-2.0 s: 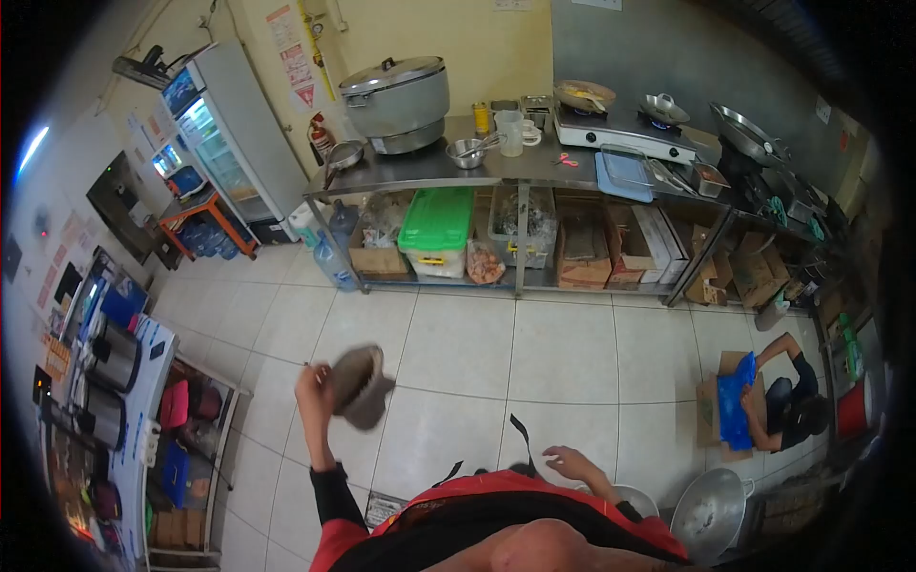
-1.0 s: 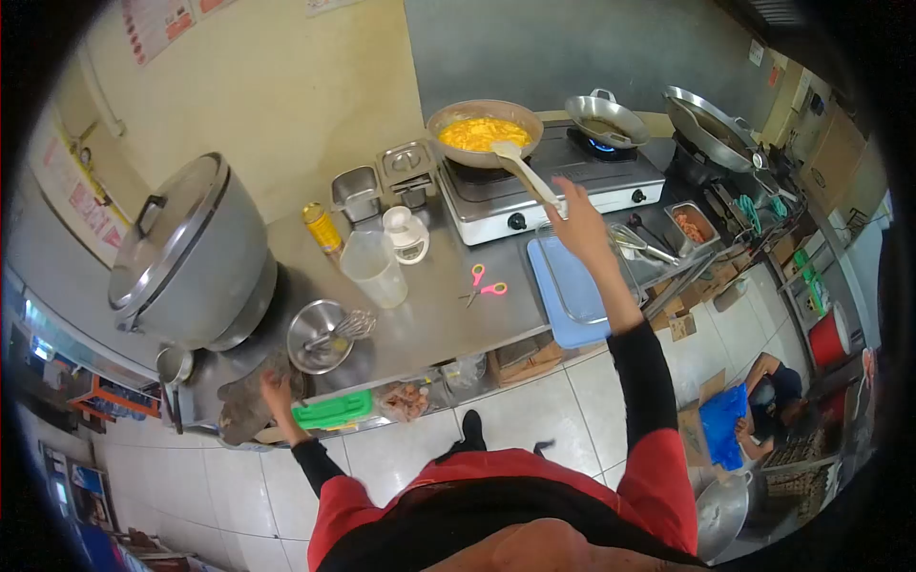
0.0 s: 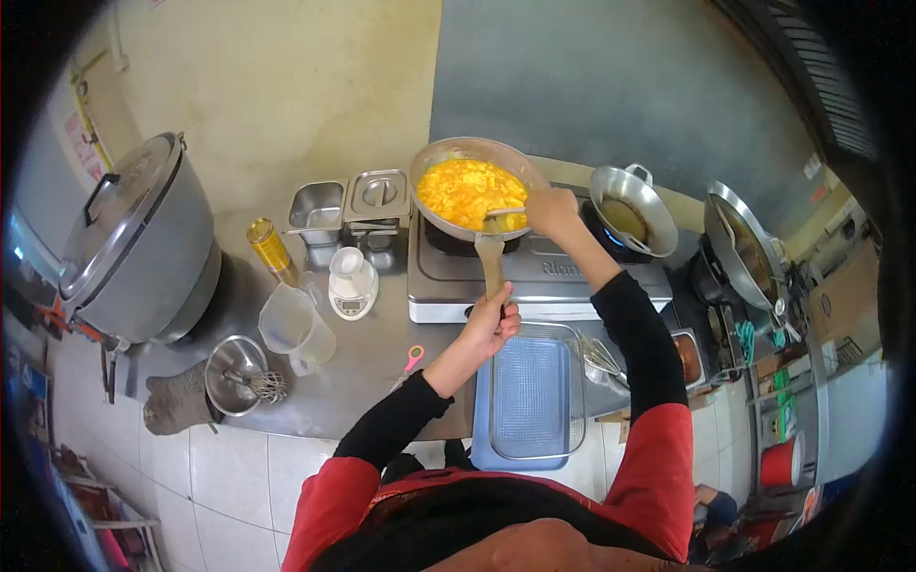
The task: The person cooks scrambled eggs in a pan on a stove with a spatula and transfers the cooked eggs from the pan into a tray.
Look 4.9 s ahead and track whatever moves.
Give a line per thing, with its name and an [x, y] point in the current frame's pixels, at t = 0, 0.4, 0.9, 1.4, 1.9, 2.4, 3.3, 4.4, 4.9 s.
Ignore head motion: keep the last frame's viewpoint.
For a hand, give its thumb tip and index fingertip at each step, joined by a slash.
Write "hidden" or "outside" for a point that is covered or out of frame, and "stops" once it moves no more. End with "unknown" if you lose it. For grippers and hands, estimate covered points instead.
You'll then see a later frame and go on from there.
white spatula: [510, 213] [504, 197] [484, 184] [465, 207] [498, 205] [509, 175] [517, 194] [521, 216] [521, 216]
left hand: [508, 282]/[512, 291] [505, 282]/[510, 290] [505, 283]/[504, 288] [503, 282]/[504, 289] [499, 282]/[502, 290] [500, 282]/[494, 295] [499, 283]/[494, 292] [481, 282]/[480, 288] [481, 283]/[482, 288]
right hand: [535, 213]/[538, 213] [525, 166]/[527, 166] [501, 189]/[505, 187] [495, 205]/[498, 207] [531, 180]/[535, 182] [544, 151]/[551, 153] [556, 179]/[562, 179] [485, 326]/[491, 327] [475, 348]/[484, 348]

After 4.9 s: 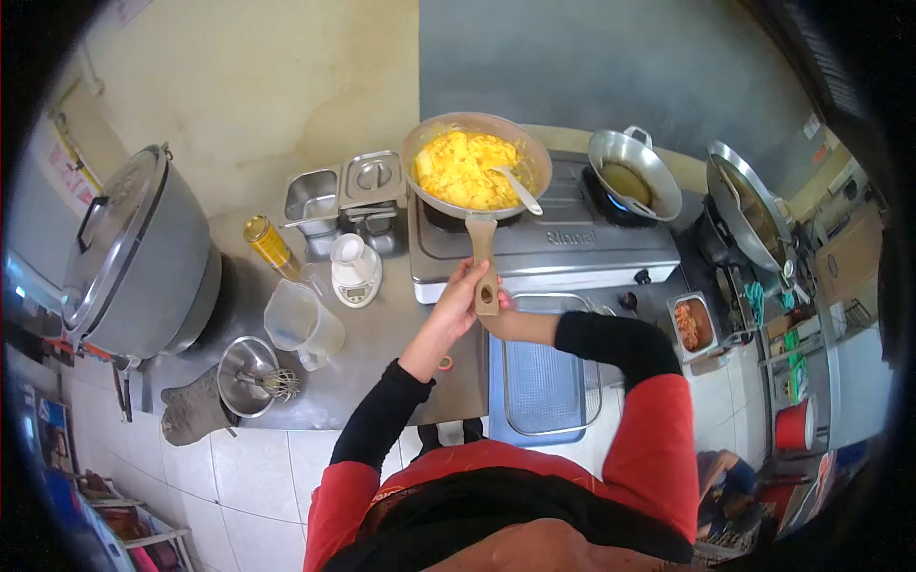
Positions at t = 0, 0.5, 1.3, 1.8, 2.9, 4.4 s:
beige frying pan with wooden handle: [475, 166] [466, 167] [461, 164] [465, 164] [449, 158] [453, 155]
white spatula: [518, 189] [513, 184] [482, 181] [494, 193] [459, 133] [494, 151]
right hand: [484, 326]/[493, 325] [525, 203]/[523, 180] [505, 181]/[508, 181] [517, 177]/[522, 176] [476, 131]/[480, 130] [535, 132]/[541, 132]

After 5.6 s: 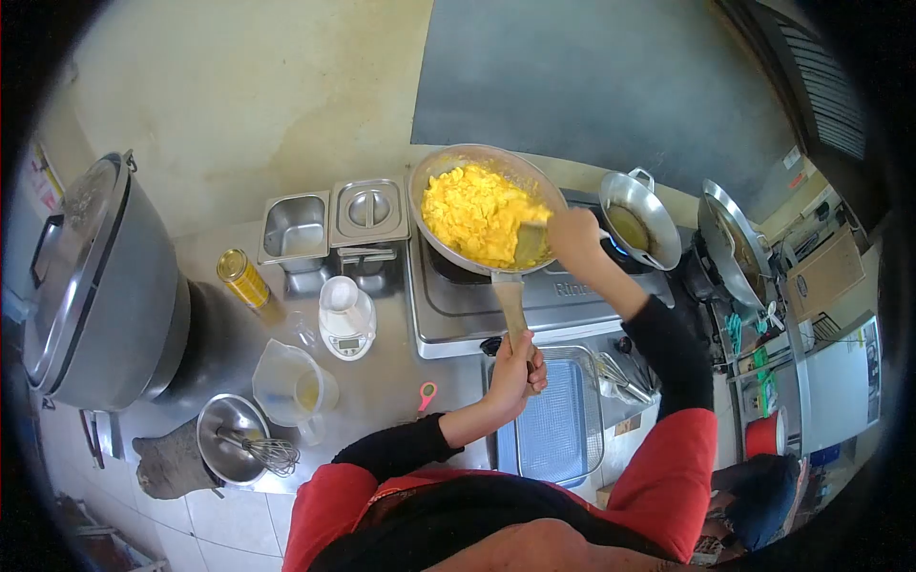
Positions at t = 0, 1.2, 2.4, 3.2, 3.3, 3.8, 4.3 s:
white spatula: [538, 236] [537, 177] [558, 230] [499, 216] [530, 236] [521, 196] [516, 184]
yellow scrambled eggs: [481, 213] [476, 214] [482, 208] [490, 197] [492, 195] [480, 200] [470, 200]
right hand: [560, 234]/[563, 234] [565, 183]/[560, 177] [583, 208]/[592, 211] [535, 211]/[539, 221] [560, 222]/[566, 228] [562, 186]/[569, 188] [549, 168]/[560, 171]

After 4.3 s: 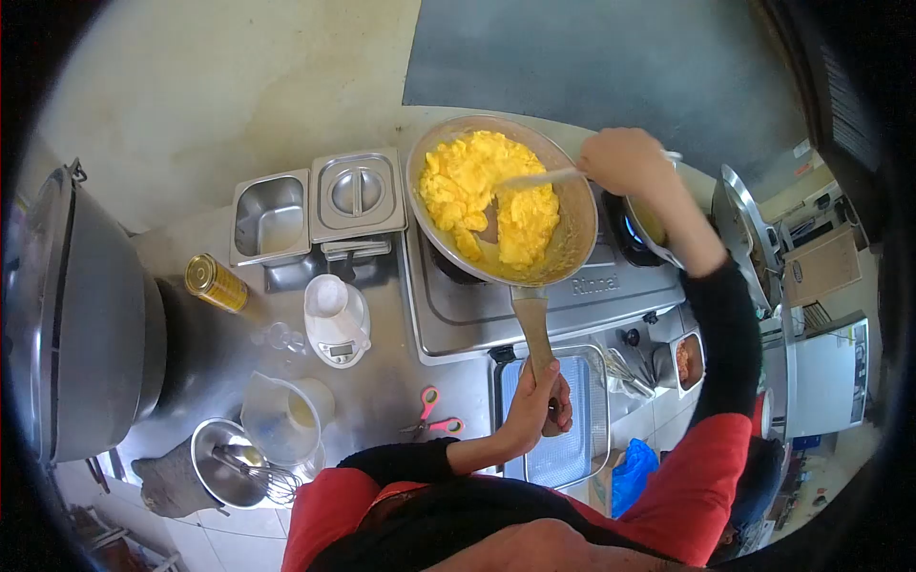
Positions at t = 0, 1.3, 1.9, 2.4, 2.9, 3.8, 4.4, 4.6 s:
beige frying pan with wooden handle: [501, 200] [505, 213] stops
white spatula: [547, 177] [541, 173] [524, 184] [464, 195] [533, 267] [571, 173] [582, 248] [563, 166]
yellow scrambled eggs: [487, 194] [487, 192] [489, 199] [491, 199] [505, 205] [499, 193] [498, 211] [488, 206]
right hand: [590, 163]/[601, 167] [570, 193]/[573, 193] [563, 187]/[567, 188] [498, 216]/[503, 218] [569, 270]/[573, 267] [601, 173]/[607, 171] [611, 238]/[617, 238] [593, 178]/[594, 179]

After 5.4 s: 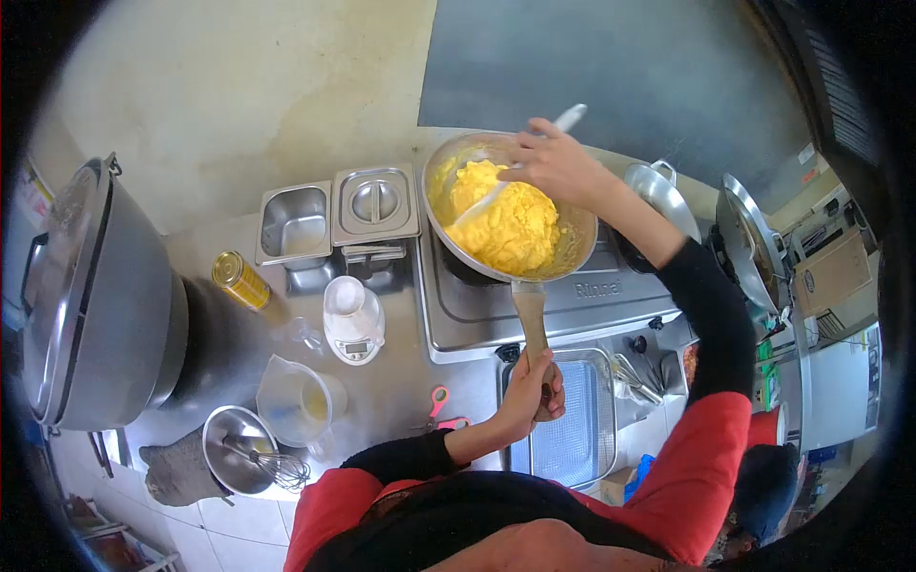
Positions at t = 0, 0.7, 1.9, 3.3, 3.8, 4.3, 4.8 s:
white spatula: [495, 192] [536, 183] [523, 229] [550, 251] [569, 232] [560, 183] [571, 251]
right hand: [524, 175]/[504, 173] [571, 181]/[575, 183] [570, 243]/[569, 241] [596, 245]/[600, 241] [612, 215]/[616, 214] [589, 181]/[594, 182] [612, 243]/[616, 243]

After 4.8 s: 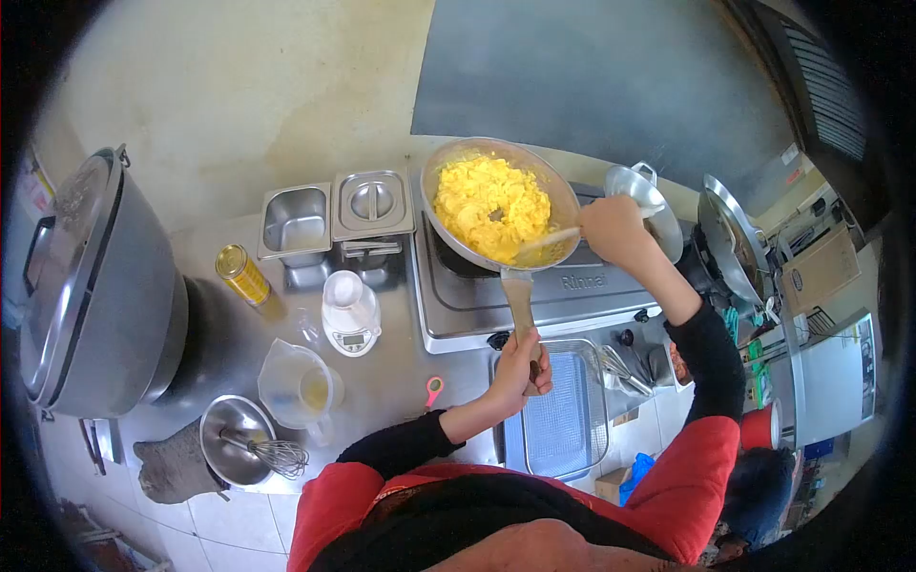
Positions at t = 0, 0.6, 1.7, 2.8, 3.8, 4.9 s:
beige frying pan with wooden handle: [499, 204] [499, 202] [498, 201] [520, 204] [507, 206] [502, 205]
white spatula: [555, 237] [575, 211] [547, 169] [516, 243] [525, 185] [538, 259]
right hand: [591, 228]/[595, 229] [596, 194]/[598, 197] [572, 164]/[572, 164] [545, 248]/[546, 248] [558, 178]/[563, 178] [569, 258]/[571, 258]

